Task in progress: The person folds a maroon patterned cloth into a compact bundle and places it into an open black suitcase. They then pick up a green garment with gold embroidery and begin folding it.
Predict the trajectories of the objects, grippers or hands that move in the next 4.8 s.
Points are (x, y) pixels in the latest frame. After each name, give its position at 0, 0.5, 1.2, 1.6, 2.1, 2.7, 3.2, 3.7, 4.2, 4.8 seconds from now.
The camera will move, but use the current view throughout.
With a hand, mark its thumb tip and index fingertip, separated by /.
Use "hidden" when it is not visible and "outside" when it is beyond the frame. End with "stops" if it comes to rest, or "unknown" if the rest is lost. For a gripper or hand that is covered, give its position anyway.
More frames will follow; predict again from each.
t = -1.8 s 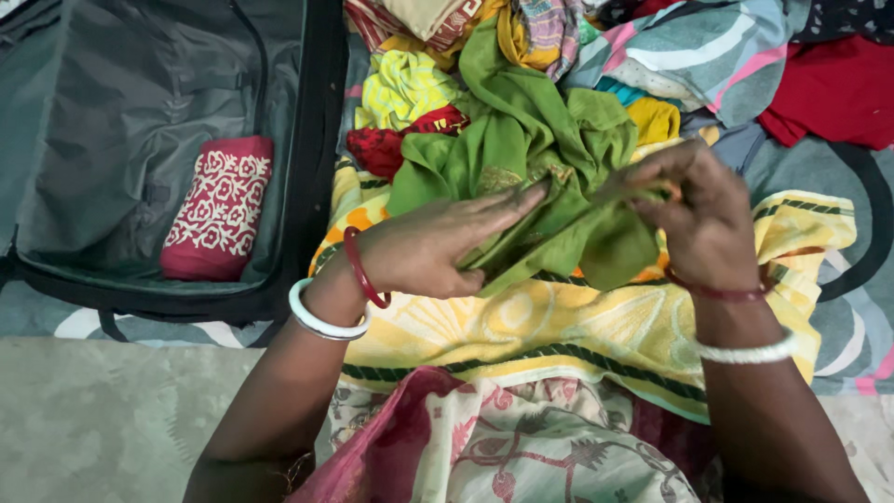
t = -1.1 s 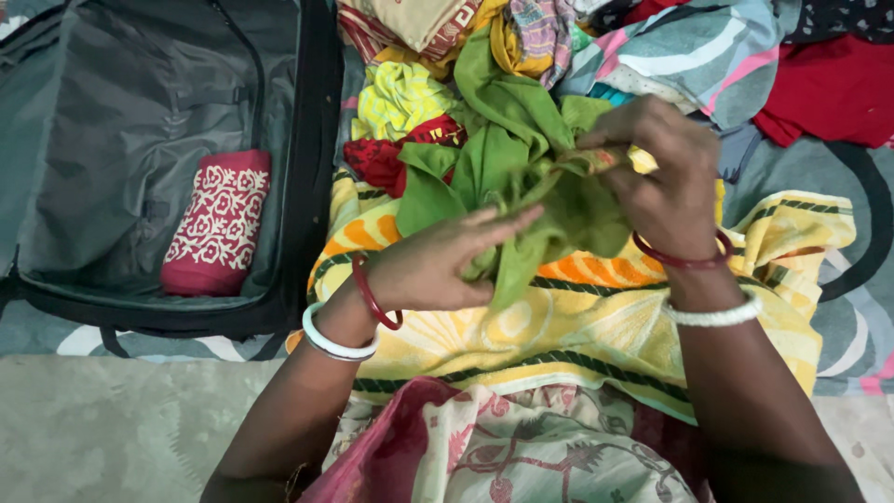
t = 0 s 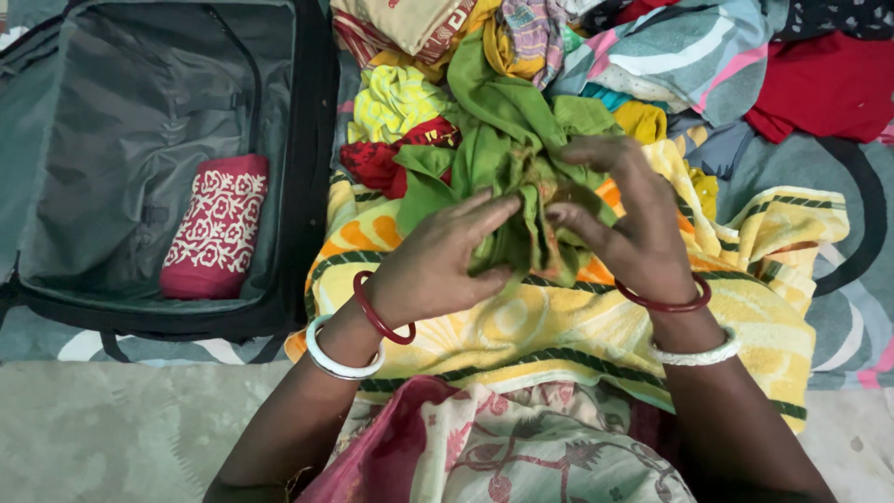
green garment with gold embroidery: (514, 179) (512, 179) (520, 182) (515, 180) (518, 175) (520, 175) (520, 172) (520, 171) (513, 168) (523, 159)
left hand: (508, 274)/(511, 195) (503, 252)/(506, 210) (481, 234)/(492, 140) (481, 200)/(496, 182) (496, 213)/(496, 188) (506, 236)/(500, 150) (487, 204)/(474, 133) (470, 181)/(459, 117) (476, 167)/(453, 119) (517, 218)/(517, 173)
right hand: (551, 218)/(569, 173) (548, 242)/(560, 211) (595, 238)/(578, 211) (572, 250)/(553, 231) (552, 250)/(540, 229) (557, 227)/(555, 201) (550, 223)/(548, 159) (587, 177)/(620, 147) (526, 227)/(538, 214) (535, 217)/(551, 185)

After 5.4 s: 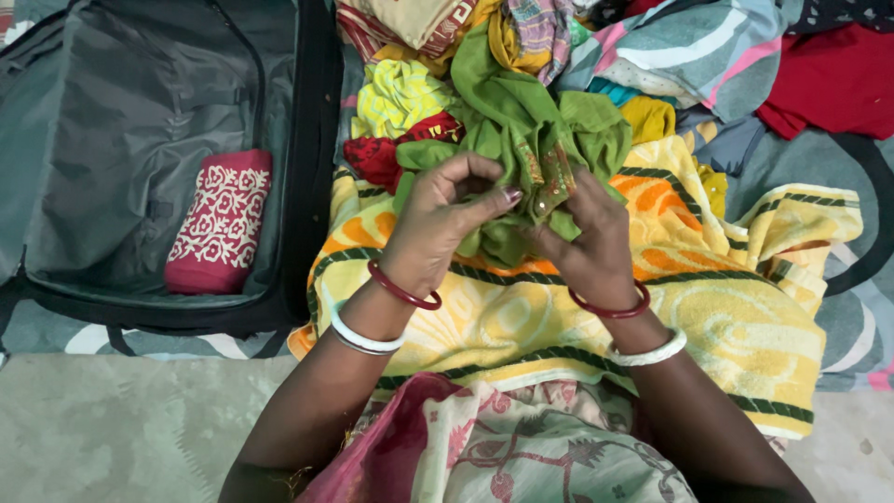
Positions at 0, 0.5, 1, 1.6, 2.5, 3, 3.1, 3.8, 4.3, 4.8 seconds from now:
green garment with gold embroidery: (522, 156) (524, 157) (522, 156) (515, 153) (509, 159) (512, 149) (520, 148) (473, 103) (466, 128) (500, 159)
left hand: (507, 200)/(501, 178) (521, 221)/(505, 176) (506, 195)/(505, 154) (506, 187)/(508, 156) (476, 192)/(488, 177) (454, 140)/(461, 116) (449, 127)/(453, 106) (394, 51)/(396, 30) (363, 61)/(357, 5) (474, 141)/(492, 106)
right hand: (522, 228)/(543, 168) (546, 209)/(570, 162) (554, 198)/(561, 179) (521, 220)/(533, 188) (534, 204)/(546, 145) (603, 202)/(617, 188) (621, 201)/(640, 178) (558, 208)/(581, 153) (484, 328)/(501, 318) (541, 184)/(569, 116)

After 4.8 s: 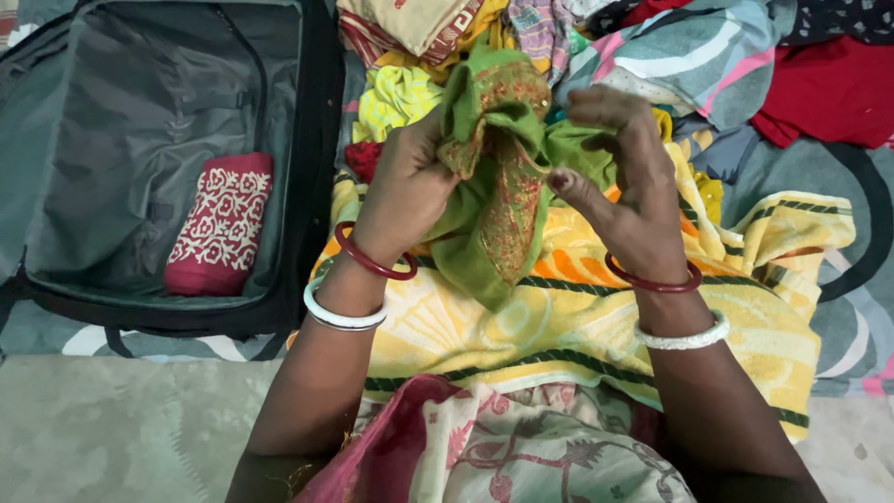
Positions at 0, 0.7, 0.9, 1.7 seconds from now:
green garment with gold embroidery: (500, 165) (501, 176) (500, 173) (480, 130)
left hand: (474, 147)/(493, 113) (442, 170)/(467, 143) (434, 161)/(440, 146) (444, 101)/(457, 82)
right hand: (540, 188)/(568, 124) (513, 226)/(570, 111) (570, 164)/(603, 95) (496, 239)/(509, 232)

